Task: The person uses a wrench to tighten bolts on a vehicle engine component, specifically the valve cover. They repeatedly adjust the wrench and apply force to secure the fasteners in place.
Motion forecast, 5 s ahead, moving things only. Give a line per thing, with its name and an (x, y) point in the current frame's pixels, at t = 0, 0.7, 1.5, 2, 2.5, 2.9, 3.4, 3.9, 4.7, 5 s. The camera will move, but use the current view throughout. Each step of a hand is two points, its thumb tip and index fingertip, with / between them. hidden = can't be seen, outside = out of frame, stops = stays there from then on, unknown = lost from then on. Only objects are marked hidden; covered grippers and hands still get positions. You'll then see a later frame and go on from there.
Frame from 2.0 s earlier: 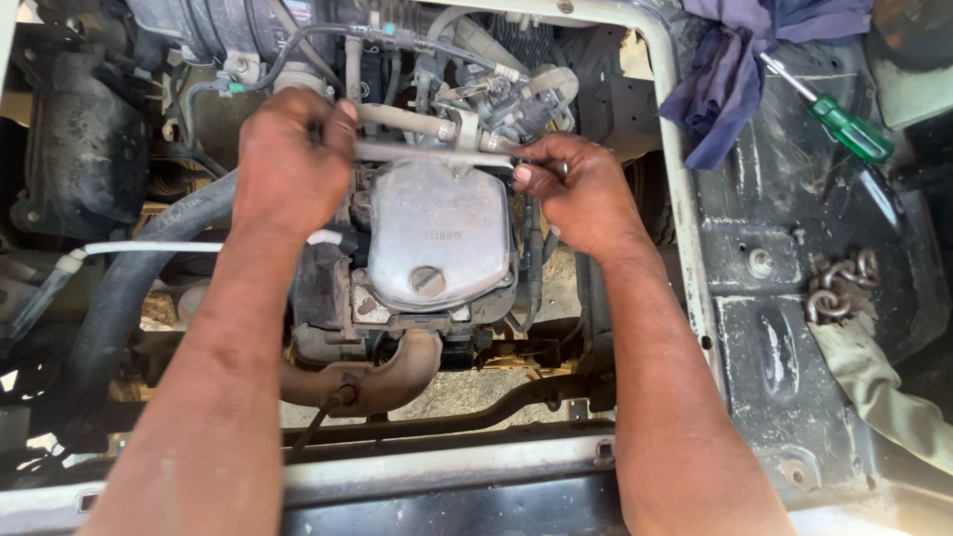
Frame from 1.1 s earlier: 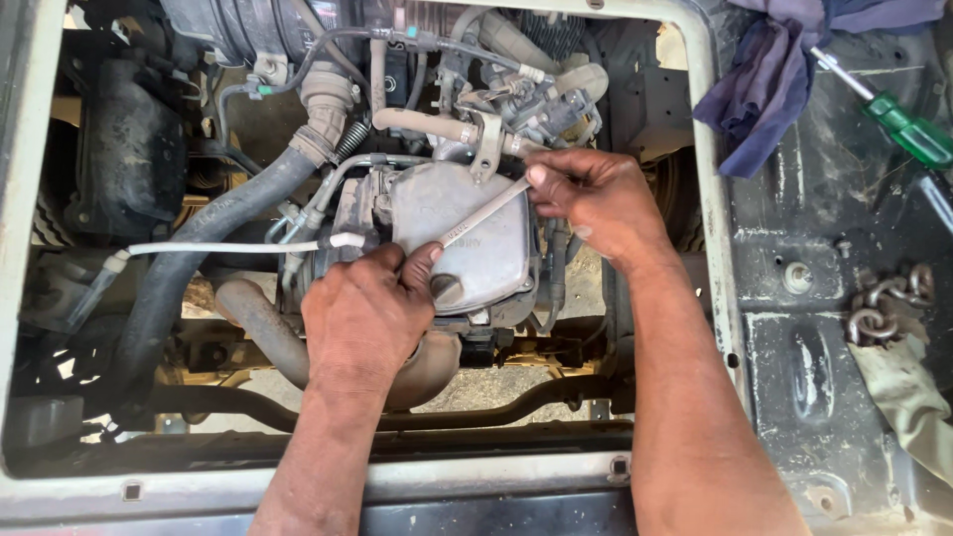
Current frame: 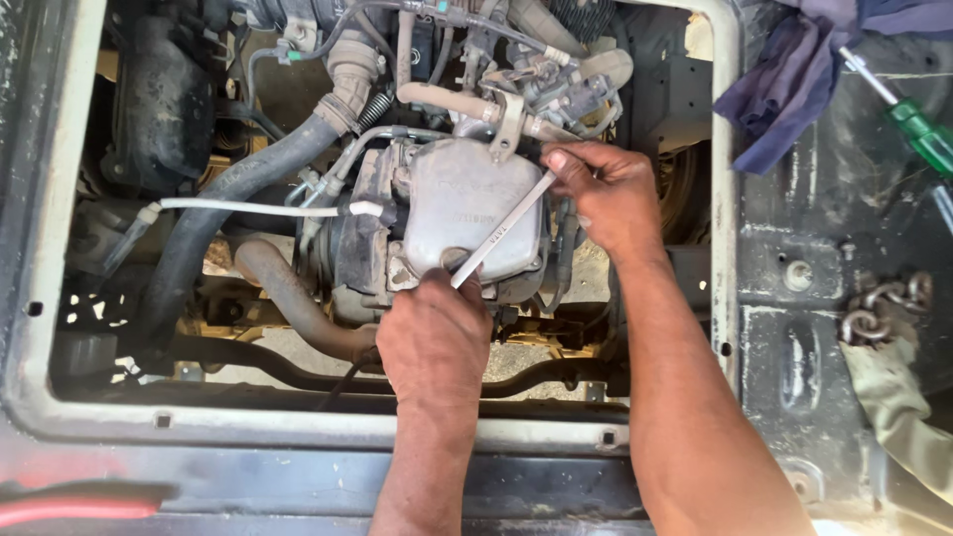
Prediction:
silver double-ended ring wrench: (500, 231) (499, 235) (496, 192) (620, 227) (606, 237) (599, 213) (592, 218) (655, 198) (717, 96) (731, 99)
slim metal socket bit: (552, 170) (558, 173) (559, 156) (570, 119) (623, 141) (586, 125) (542, 114) (555, 115) (572, 91) (580, 100)
left hand: (468, 270)/(451, 305) (444, 262)/(444, 269) (453, 222)/(440, 235) (509, 175)/(506, 169) (618, 163)/(625, 114) (566, 129)/(574, 111) (552, 125)/(559, 108) (541, 108)/(572, 118) (575, 97)/(592, 103) (572, 111)/(578, 90)
right hand: (555, 158)/(550, 148) (554, 153)/(553, 149) (560, 138)/(555, 134) (631, 101)/(607, 98) (622, 131)/(605, 97) (642, 104)/(618, 90) (640, 114)/(623, 117) (864, 124)/(772, 159) (783, 79)/(687, 85) (756, 63)/(695, 89)

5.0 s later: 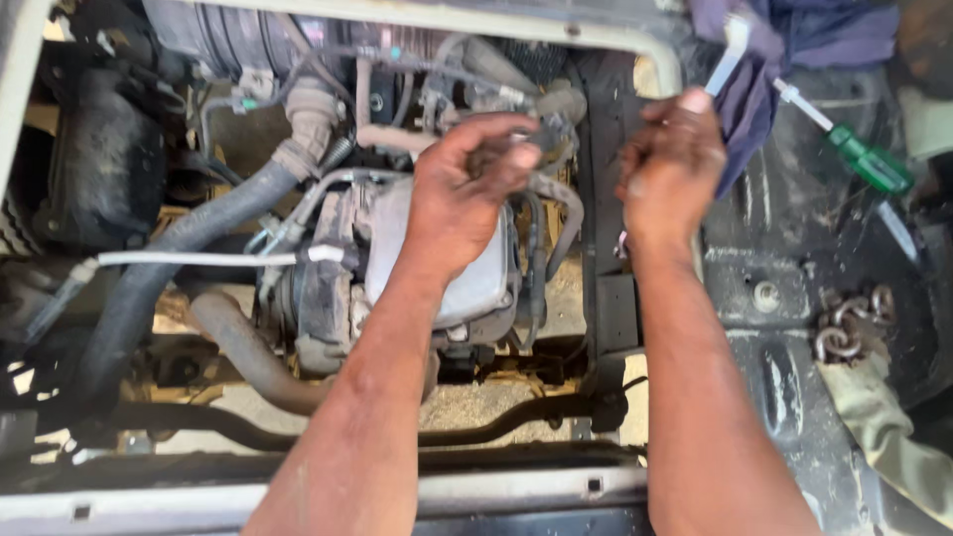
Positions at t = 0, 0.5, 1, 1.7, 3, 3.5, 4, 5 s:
silver double-ended ring wrench: (685, 131) (651, 142) (646, 138) (608, 237) (587, 257) (616, 258) (669, 158) (669, 160)
slim metal socket bit: (536, 140) (534, 184) (527, 184) (526, 182) (522, 187) hidden hidden hidden
left hand: (529, 151)/(533, 130) (541, 199)/(542, 184) (527, 198)/(539, 187) (520, 209)/(544, 188) (516, 218)/(543, 190) (537, 180)/(545, 190) (554, 214)/(560, 214) (583, 262)/(578, 235)
right hand: (706, 95)/(649, 122) (675, 85)/(618, 122) (679, 86)/(612, 124) (607, 191)/(583, 194) (577, 238)/(577, 252) (571, 213)/(594, 235) (604, 142)/(631, 178) (686, 107)/(669, 174)

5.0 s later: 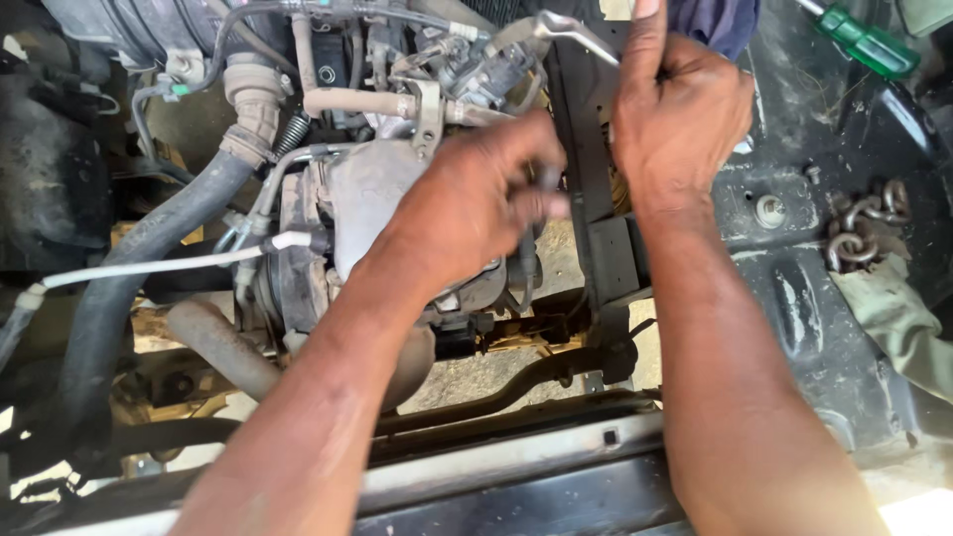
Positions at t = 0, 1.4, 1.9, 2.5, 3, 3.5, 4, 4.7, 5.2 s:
silver double-ended ring wrench: (643, 77) (642, 285) (563, 370) (592, 339) (603, 315) (615, 177) (644, 164) (533, 369) (527, 348)
slim metal socket bit: hidden (507, 242) (509, 241) (513, 236) (513, 237) (514, 238) (502, 225) (509, 235) (494, 227)
left hand: (561, 204)/(552, 174) (503, 275)/(519, 256) (497, 271)/(513, 252) (497, 270)/(517, 246) (544, 229)/(547, 239) (506, 265)/(528, 236) (509, 259)/(518, 243) (489, 261)/(511, 240) (485, 264)/(507, 240)
right hand: (655, 9)/(645, 95) (620, 257)/(634, 293) (545, 317)/(541, 351) (565, 304)/(562, 329) (549, 284)/(577, 284) (585, 149)/(617, 173) (625, 152)/(672, 186) (539, 348)/(513, 357) (519, 325)/(498, 339)

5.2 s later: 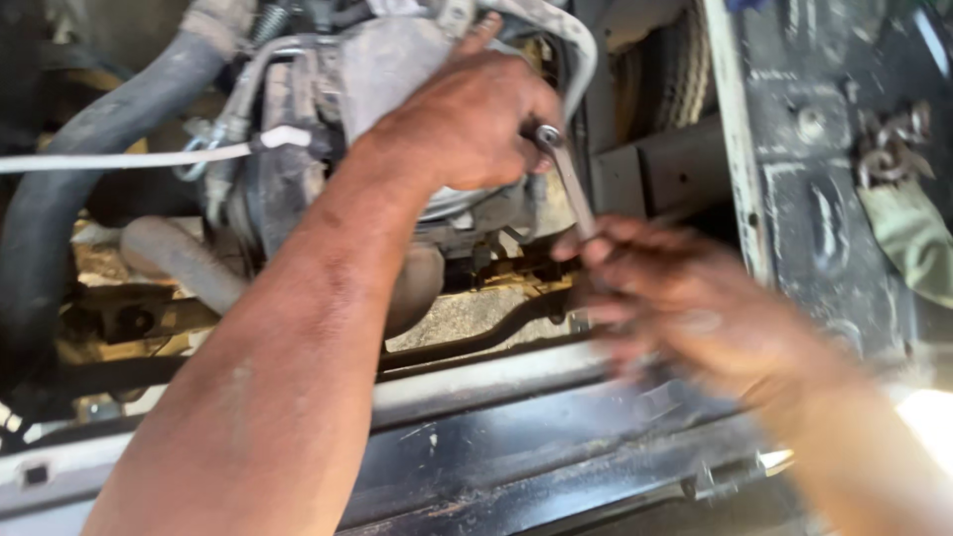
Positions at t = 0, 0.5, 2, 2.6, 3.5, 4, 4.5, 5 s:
silver double-ended ring wrench: (593, 253) hidden (642, 127) (600, 187) (586, 175) (586, 162) (584, 150) (583, 146)
left hand: (531, 178)/(555, 152) (555, 198)/(557, 140) (555, 209)/(538, 158) (556, 169)/(550, 132) (588, 143)/(553, 122) (576, 121)/(510, 164) (570, 129)/(513, 168) (571, 135)/(514, 168)

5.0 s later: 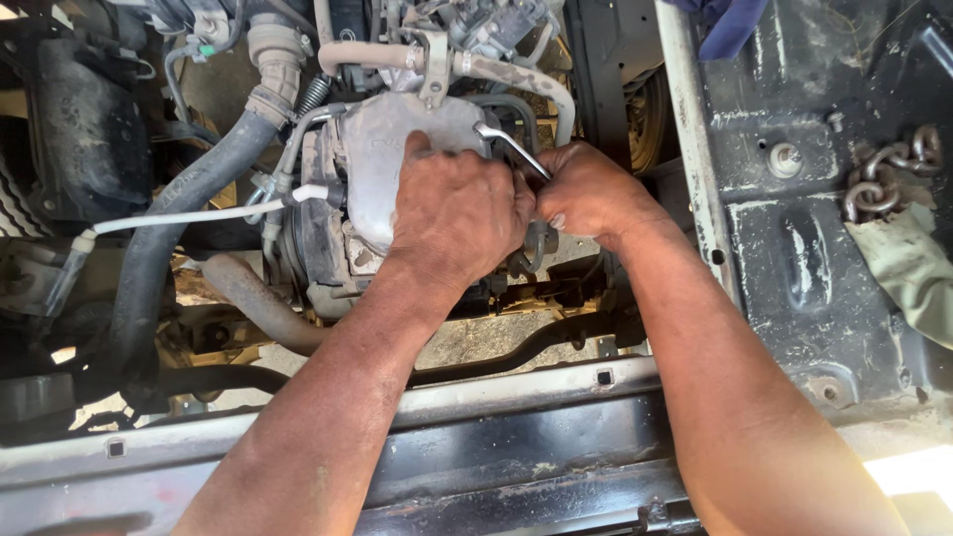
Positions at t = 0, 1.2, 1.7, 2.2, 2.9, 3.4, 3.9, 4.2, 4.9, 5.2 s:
left hand: (526, 184)/(480, 213) (528, 185)/(480, 215) (528, 188)/(487, 222) (522, 185)/(495, 194) (530, 188)/(479, 222) (528, 188)/(477, 217) (530, 183)/(474, 220) (523, 194)/(493, 183) (525, 186)/(487, 200) (525, 184)/(495, 183)

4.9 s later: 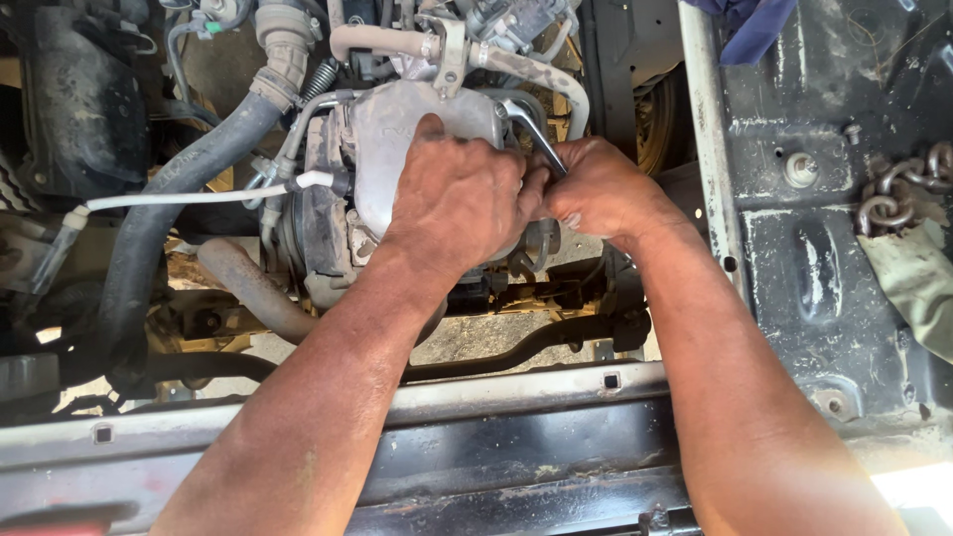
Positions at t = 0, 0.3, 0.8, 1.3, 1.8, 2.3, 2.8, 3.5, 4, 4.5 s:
left hand: (535, 181)/(494, 194) (535, 179)/(503, 176) (535, 178)/(504, 180) (535, 178)/(491, 202) (541, 186)/(491, 205) (541, 181)/(500, 188) (546, 167)/(513, 173) (537, 187)/(512, 179) (528, 194)/(509, 187) (501, 205)/(524, 167)
right hand: (552, 209)/(526, 194) (553, 212)/(531, 197) (552, 211)/(529, 196) (542, 209)/(528, 196) (541, 208)/(527, 197) (543, 208)/(524, 198) (541, 207)/(523, 195) (549, 211)/(528, 201) (544, 215)/(528, 190) (531, 225)/(543, 203)

